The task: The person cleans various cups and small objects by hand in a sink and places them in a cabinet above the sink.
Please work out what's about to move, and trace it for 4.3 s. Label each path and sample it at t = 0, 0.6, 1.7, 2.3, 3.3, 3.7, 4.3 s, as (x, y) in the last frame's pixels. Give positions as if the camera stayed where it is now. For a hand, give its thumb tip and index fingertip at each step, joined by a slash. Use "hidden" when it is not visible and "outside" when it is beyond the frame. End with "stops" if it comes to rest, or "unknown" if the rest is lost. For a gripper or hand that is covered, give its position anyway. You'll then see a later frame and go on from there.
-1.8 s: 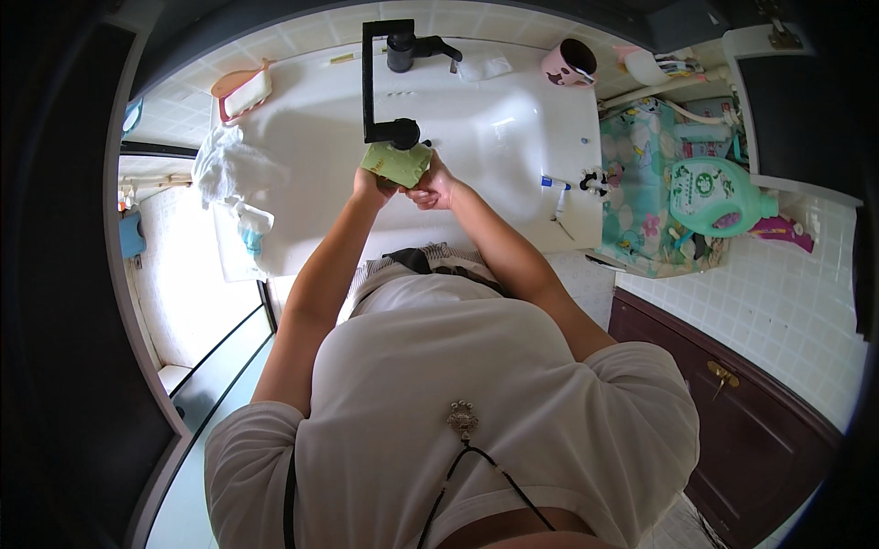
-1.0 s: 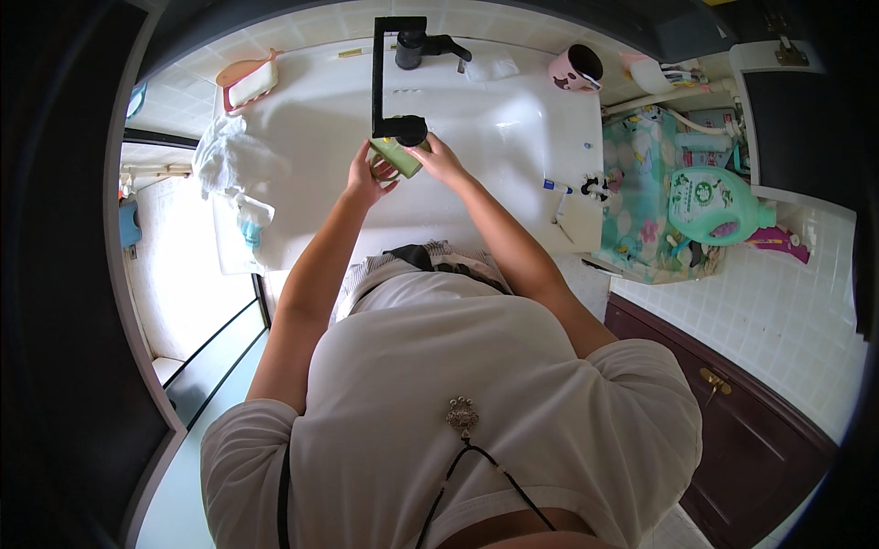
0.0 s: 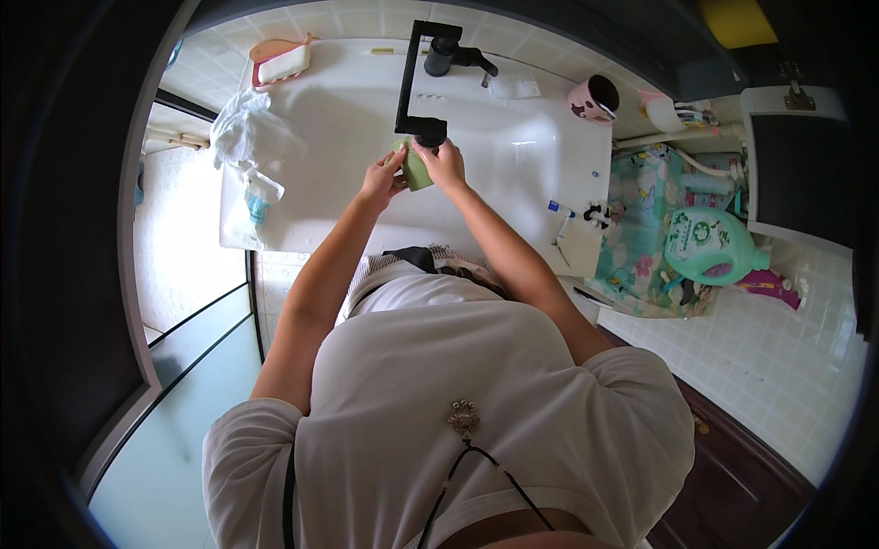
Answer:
green mug: (415, 167) (413, 158) (394, 140) (404, 151) (409, 154) (424, 175) (473, 189)
left hand: (400, 149)/(406, 151) (398, 146)/(404, 147) (417, 159)/(413, 160) (407, 146)/(382, 133) (393, 135)/(421, 144) (415, 147)/(426, 178) (466, 154)/(461, 199)
right hand: (418, 144)/(425, 137) (426, 147)/(431, 139) (415, 150)/(419, 155) (439, 145)/(432, 155) (421, 148)/(427, 148) (445, 143)/(434, 155) (490, 164)/(485, 170)

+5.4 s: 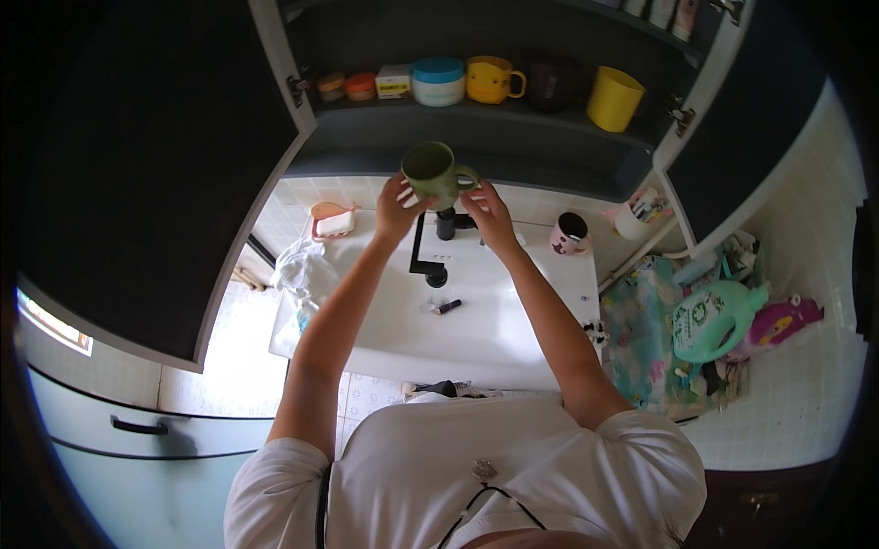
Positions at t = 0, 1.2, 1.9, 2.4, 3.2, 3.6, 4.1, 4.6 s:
green mug: (431, 174) (360, 152) stops
pink cartoon mug: (570, 233) (570, 233) (570, 233) (570, 233) (555, 244) (526, 272) (500, 310) (464, 302)
yellow and white toothbrush: hidden hidden hidden hidden (606, 261) (558, 287) (557, 286) (564, 281)
left hand: (433, 200)/(412, 172) (392, 240)/(365, 210) (476, 332)/(487, 306) (545, 297)/(556, 277) (549, 261)/(543, 253) (526, 288)/(517, 281) (488, 319)/(491, 306) (457, 305)/(454, 309)
right hand: (465, 199)/(472, 179) (425, 234)/(423, 220) (472, 325)/(470, 320) (542, 288)/(542, 281) (612, 253)/(599, 261) (564, 264)/(564, 275) (569, 269)/(583, 265) (478, 310)/(491, 289)

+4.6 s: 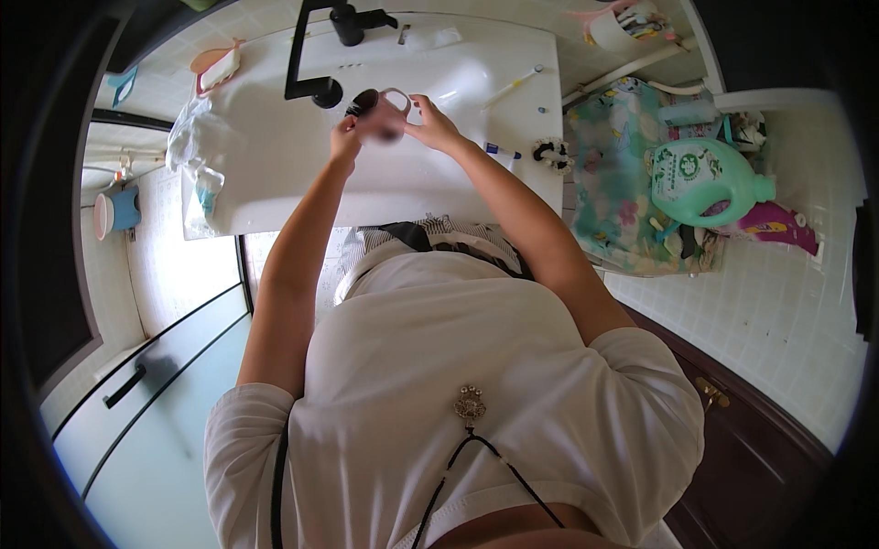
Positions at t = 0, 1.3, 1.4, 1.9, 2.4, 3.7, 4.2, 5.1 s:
pink cartoon mug: (378, 117) (341, 127) (345, 128) (356, 121) (354, 127) (357, 128) (379, 129) (381, 36)
left hand: (369, 122)/(367, 127) (311, 110)/(331, 103) (309, 109)/(328, 103) (335, 92)/(339, 95) (365, 147)/(340, 108) (334, 110)/(370, 126) (363, 103)/(390, 136) (376, 62)/(371, 26)
right hand: (396, 125)/(414, 96) (356, 98)/(369, 119) (352, 102)/(372, 120) (361, 97)/(362, 110) (368, 115)/(375, 113) (386, 106)/(397, 111) (411, 108)/(404, 116) (428, 24)/(422, 14)

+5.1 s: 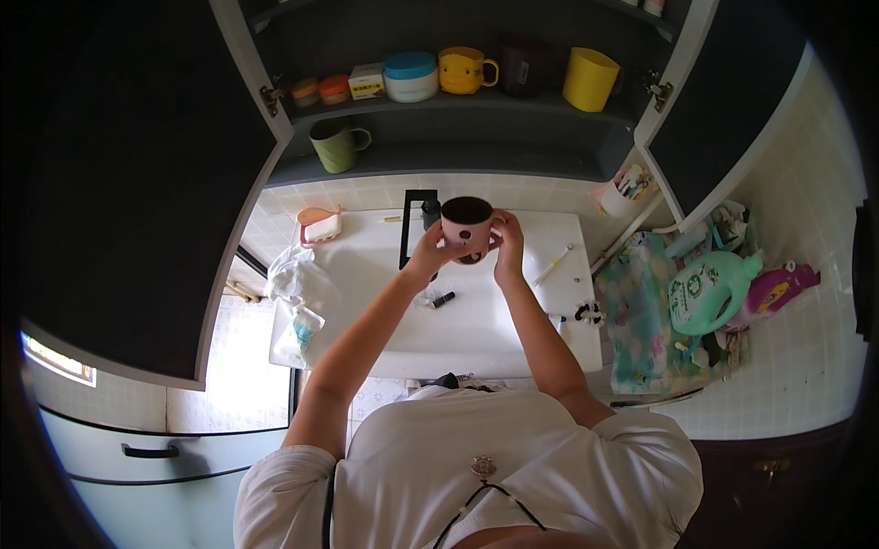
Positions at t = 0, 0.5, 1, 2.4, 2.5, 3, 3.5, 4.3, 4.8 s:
pink cartoon mug: (467, 228) (405, 145) (398, 138) (399, 145) stops
small white bottle: (558, 331) (558, 331) (558, 331) (558, 331) (558, 331) (558, 331) (558, 331) (554, 324) (531, 312)
left hand: (470, 248)/(463, 220) (415, 168)/(400, 149) (403, 165)/(380, 149) (412, 276)/(425, 277) (413, 277)/(426, 277) (419, 287)/(430, 287) (416, 295)/(418, 290) (536, 323)/(541, 325) (551, 320)/(555, 325)
right hand: (501, 221)/(495, 213) (432, 142)/(435, 130) (425, 150)/(441, 138) (434, 275)/(425, 274) (430, 276)/(425, 275) (431, 280)/(433, 291) (432, 293)/(435, 289) (552, 323)/(562, 323) (557, 332)/(564, 333)

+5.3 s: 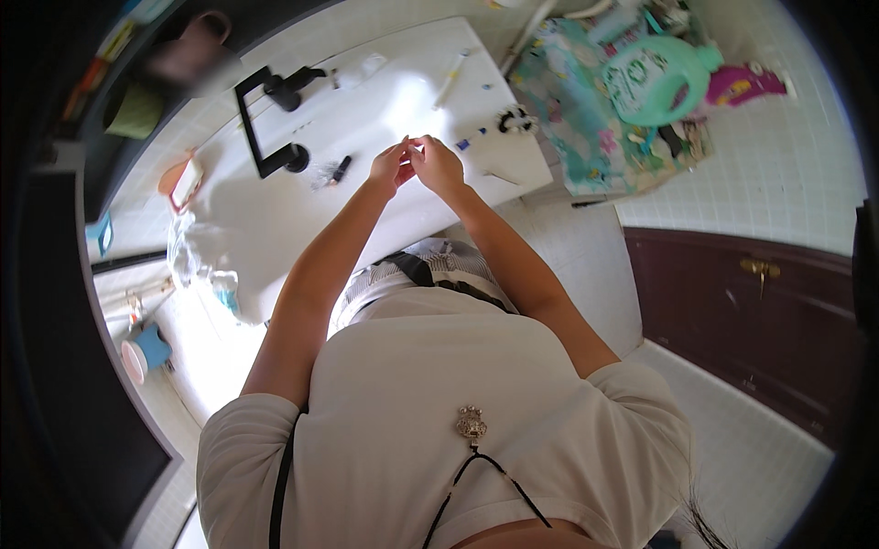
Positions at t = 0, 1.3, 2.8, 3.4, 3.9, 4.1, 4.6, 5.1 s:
small white bottle: (409, 141) hidden (323, 175) (337, 108) (279, 14) (257, 8) stops
left hand: (407, 140)/(415, 143) (309, 167)/(326, 165) (324, 170)/(335, 174) (348, 128)/(351, 122) (290, 45)/(288, 32) (279, 32)/(269, 16) (281, 40)/(265, 23) (336, 100)/(344, 93)
right hand: (413, 149)/(417, 144) (310, 167)/(309, 173) (326, 174)/(335, 174) (337, 112)/(341, 113) (283, 26)/(292, 20) (262, 17)/(272, 10) (266, 22)/(273, 13) (337, 88)/(336, 84)

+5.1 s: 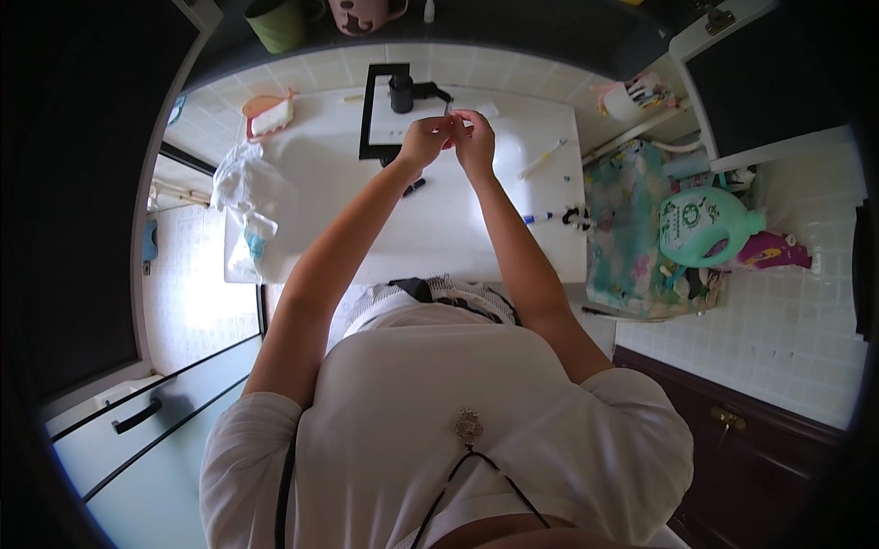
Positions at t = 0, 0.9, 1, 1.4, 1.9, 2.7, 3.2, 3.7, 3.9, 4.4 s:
slim gold and clear tube: (354, 97) (354, 97) (354, 97) (359, 101) (366, 105) (397, 186) (393, 190) (437, 159) (449, 145) (479, 98)
left hand: (451, 128)/(459, 125) (381, 147)/(388, 146) (382, 134)/(388, 134) (366, 114)/(366, 93) (366, 124)/(367, 113) (398, 185)/(405, 190) (389, 173)/(398, 193) (430, 166)/(437, 180) (440, 150)/(452, 158) (454, 93)/(471, 92)
right hand: (456, 118)/(456, 113) (395, 144)/(397, 150) (387, 140)/(389, 136) (375, 134)/(367, 108) (382, 146)/(372, 119) (404, 171)/(400, 176) (398, 170)/(394, 177) (435, 168)/(436, 172) (445, 172)/(437, 176) (502, 129)/(503, 122)

